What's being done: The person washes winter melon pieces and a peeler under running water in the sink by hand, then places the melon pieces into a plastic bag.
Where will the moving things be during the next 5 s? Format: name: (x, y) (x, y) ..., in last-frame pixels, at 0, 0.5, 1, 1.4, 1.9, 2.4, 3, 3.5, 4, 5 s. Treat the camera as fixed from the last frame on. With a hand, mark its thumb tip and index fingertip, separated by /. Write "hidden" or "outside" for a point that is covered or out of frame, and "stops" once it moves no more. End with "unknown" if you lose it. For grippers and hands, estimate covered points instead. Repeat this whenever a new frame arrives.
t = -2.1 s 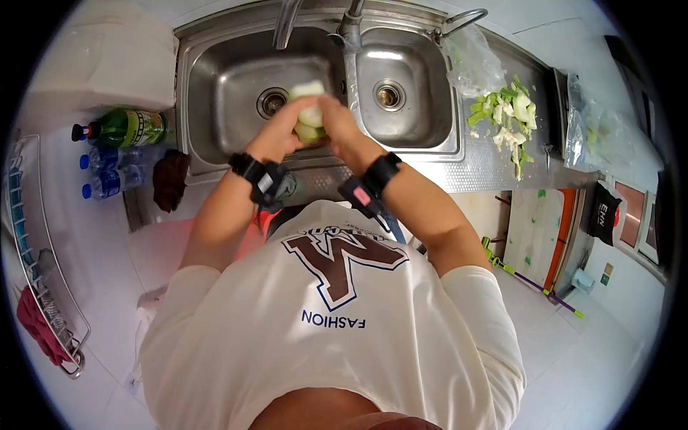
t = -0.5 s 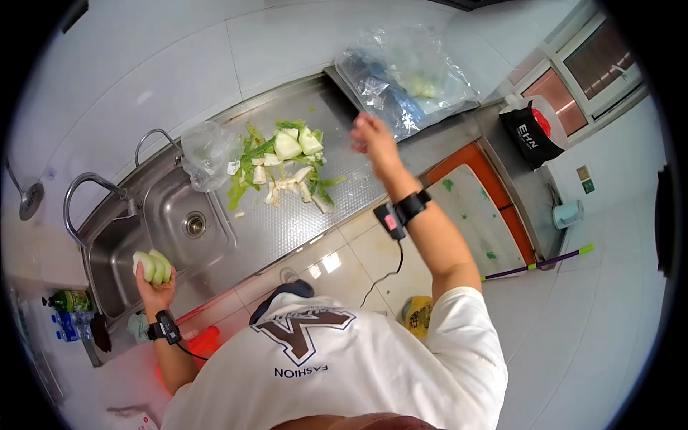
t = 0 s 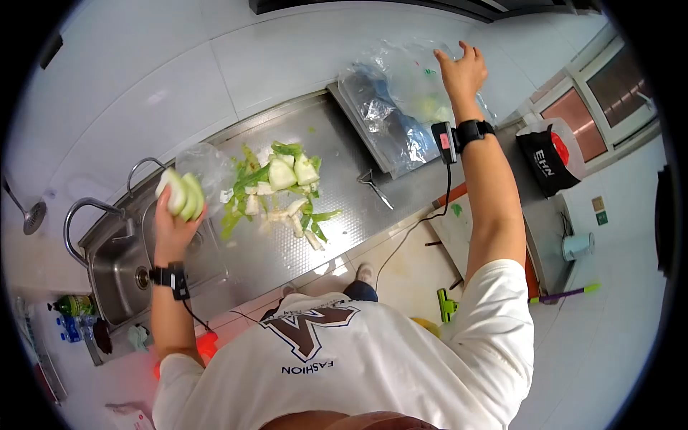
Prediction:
stack of peeled winter melon slices: (182, 195) (411, 68) (435, 109) stops
peeled winter melon wedge: (281, 174) (281, 174) (281, 174) (281, 174) (281, 174) (281, 174) (280, 171) (291, 175) (272, 212) (268, 243)
clear plastic bag with red and green print: (425, 86) (437, 93) (457, 95) (446, 94) (444, 94) (442, 89) stops
left hand: (168, 187)/(181, 181) (442, 54)/(439, 60) (461, 91)/(463, 101) (461, 77)/(448, 77) (451, 55)/(441, 44) (276, 175)/(268, 176) (285, 174)/(266, 168) (292, 183)/(280, 180) (273, 211)/(277, 208) (270, 241)/(271, 240)
right hand: (439, 53)/(461, 44) (486, 80)/(471, 78) (517, 90)/(499, 80) (522, 86)/(509, 77) (505, 82)/(497, 78) (468, 140)/(460, 134) (353, 187)/(347, 187) (314, 170)/(318, 171) (318, 174)/(322, 176) (308, 176)/(296, 167)

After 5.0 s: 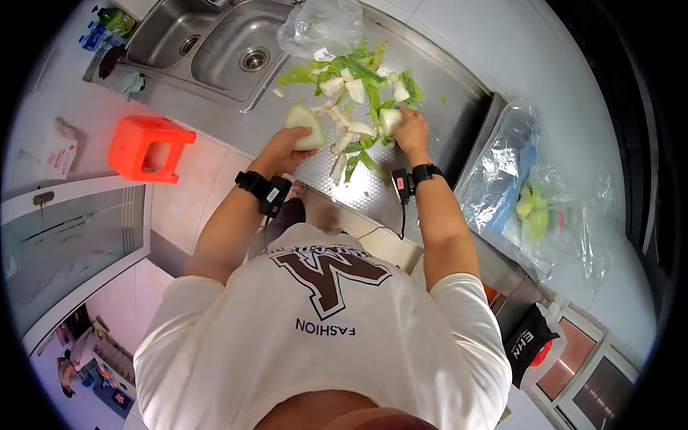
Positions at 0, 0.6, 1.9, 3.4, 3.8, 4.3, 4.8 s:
peeled winter melon wedge: (306, 127) (328, 131) (174, 158) (140, 41) (153, 26) (172, 18) (176, 19)
peeled winter melon wedge: (391, 120) (403, 129) (184, 171) (139, 50) (149, 34) (163, 28) (163, 37)
left hand: (309, 128)/(311, 128) (329, 129)/(334, 129) (169, 154)/(178, 146) (136, 38)/(144, 39) (148, 22)/(155, 24) (166, 15)/(173, 17) (174, 16)/(179, 18)
right hand: (400, 124)/(401, 107) (403, 135)/(404, 128) (407, 204)/(404, 191) (199, 45)/(206, 44) (172, 16)/(182, 12) outside (191, 6)/(196, 5)

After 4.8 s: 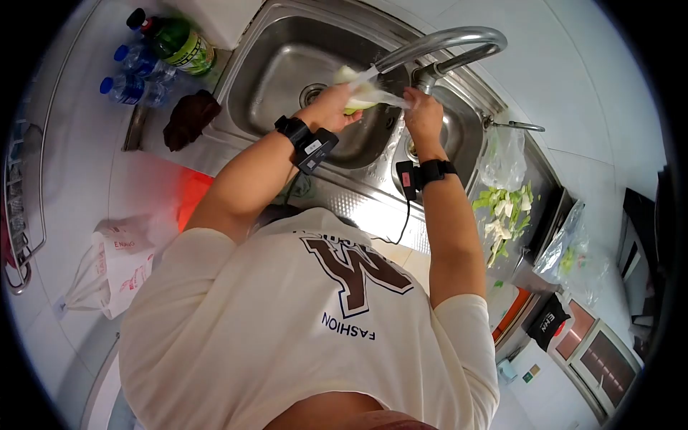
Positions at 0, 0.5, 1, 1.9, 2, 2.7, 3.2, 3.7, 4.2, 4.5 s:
peeled winter melon wedge: (356, 89) (339, 112) (343, 105) (347, 104) (347, 100) (354, 95) (362, 82) (338, 101) (359, 85) (359, 86)
peeled winter melon wedge: (342, 119) (333, 126) (336, 122) (340, 121) (340, 118) (347, 113) (339, 115) (331, 118) (376, 107) (385, 121)
left hand: (360, 87)/(363, 89) (338, 103)/(341, 106) (344, 100)/(344, 104) (349, 99)/(350, 101) (348, 98)/(350, 100) (355, 91)/(357, 93) (360, 83)/(363, 86) (340, 96)/(340, 99) (370, 99)/(370, 101) (366, 98)/(361, 87)
right hand: (407, 94)/(407, 91) (412, 91)/(409, 88) (411, 79)/(411, 79) (411, 84)/(410, 81) (412, 81)/(411, 78) (411, 85)/(408, 82) (411, 96)/(411, 88) (410, 79)/(410, 78) (375, 92)/(367, 90) (401, 104)/(385, 100)

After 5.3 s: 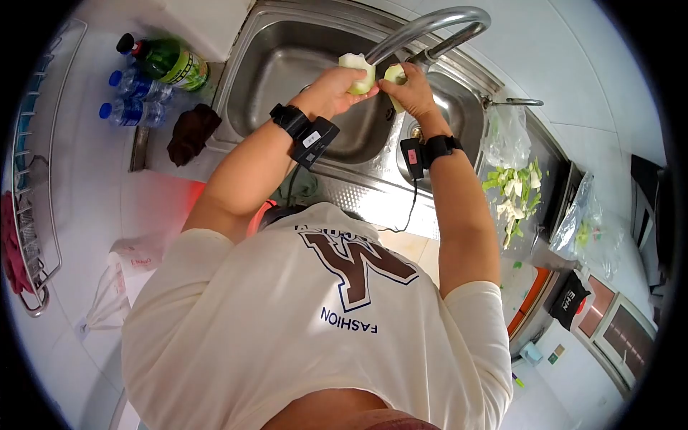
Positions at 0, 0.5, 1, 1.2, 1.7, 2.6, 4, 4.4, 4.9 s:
peeled winter melon wedge: (358, 73) (355, 75) (352, 82) (350, 82) (333, 84) (350, 112) (349, 152) (390, 155) (433, 146)
peeled winter melon wedge: (396, 83) (395, 91) (395, 92) (395, 93) (390, 81) (367, 121) (366, 174) (405, 175) (446, 165)
left hand: (366, 71)/(367, 68) (364, 72)/(362, 68) (359, 81)/(360, 73) (358, 75)/(360, 74) (332, 69)/(341, 77) (356, 104)/(365, 106) (368, 163)/(370, 160) (410, 168)/(405, 160) (453, 156)/(445, 152)
right hand: (379, 83)/(399, 66) (381, 94)/(393, 74) (382, 95)/(392, 74) (381, 96)/(393, 74) (380, 85)/(394, 64) (368, 122)/(374, 98) (453, 326)/(450, 318) (464, 331)/(462, 324) (512, 318)/(509, 313)

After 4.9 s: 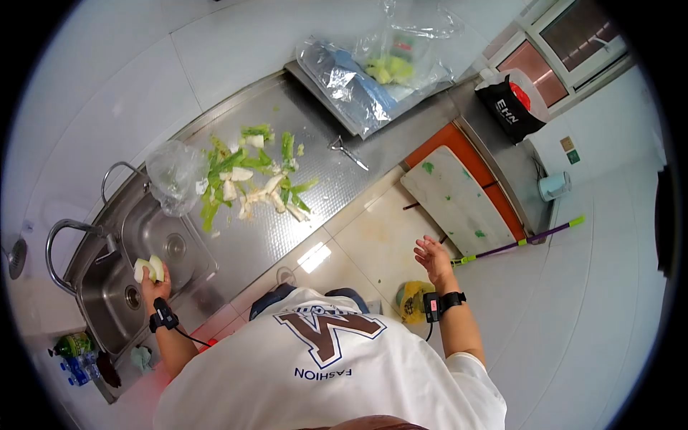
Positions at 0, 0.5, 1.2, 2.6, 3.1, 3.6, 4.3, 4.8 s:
peeled winter melon wedge: (143, 270) (146, 259) (190, 214) (403, 47) (392, 74) stops
peeled winter melon wedge: (157, 268) (163, 251) (219, 207) (407, 56) hidden hidden hidden hidden
metal vegetable peeler: (347, 152) (347, 152) (347, 152) (347, 152) (347, 152) (347, 152) (350, 153) (311, 172)
left hand: (143, 264)/(150, 262) (150, 249)/(152, 247) (202, 200)/(206, 203) (413, 54)/(410, 59) (407, 18)/(407, 15) (341, 38)/(342, 50) (336, 147)/(337, 138) (304, 188)/(299, 187)
right hand: (425, 242)/(424, 238) (428, 179)/(425, 179) (434, 136)/(430, 137) (461, 24)/(456, 20) (460, 16)/(459, 15) (488, 36)/(482, 35) (447, 158)/(443, 161) (415, 153)/(410, 156)

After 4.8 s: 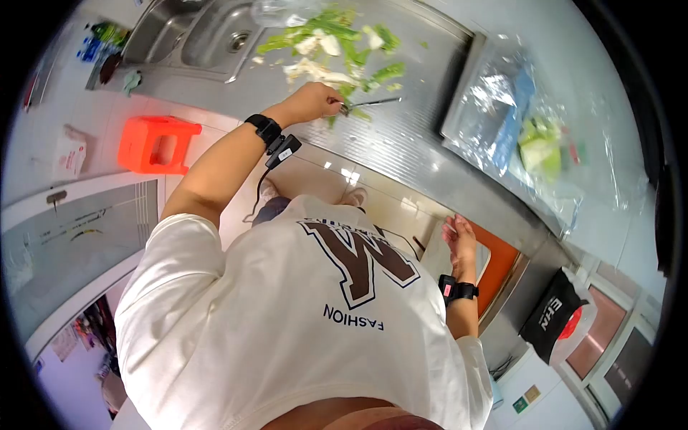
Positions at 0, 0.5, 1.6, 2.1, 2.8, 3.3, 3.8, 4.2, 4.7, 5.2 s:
metal vegetable peeler: (365, 104) (181, 106) (138, 40) (151, 16) (159, 11) (162, 16) hidden hidden hidden hidden
left hand: (338, 104)/(340, 101) (164, 105)/(178, 109) (131, 38)/(139, 39) (147, 15)/(149, 13) (158, 6)/(157, 7) (162, 12)/(161, 11) (162, 19)/(161, 18) (154, 28)/(156, 27) (160, 29)/(163, 29) (163, 40)/(167, 42)
right hand: (460, 219)/(456, 216) (182, 91)/(183, 65) (129, 50)/(131, 51) (167, 1)/outside (177, 3)/(180, 2) stops

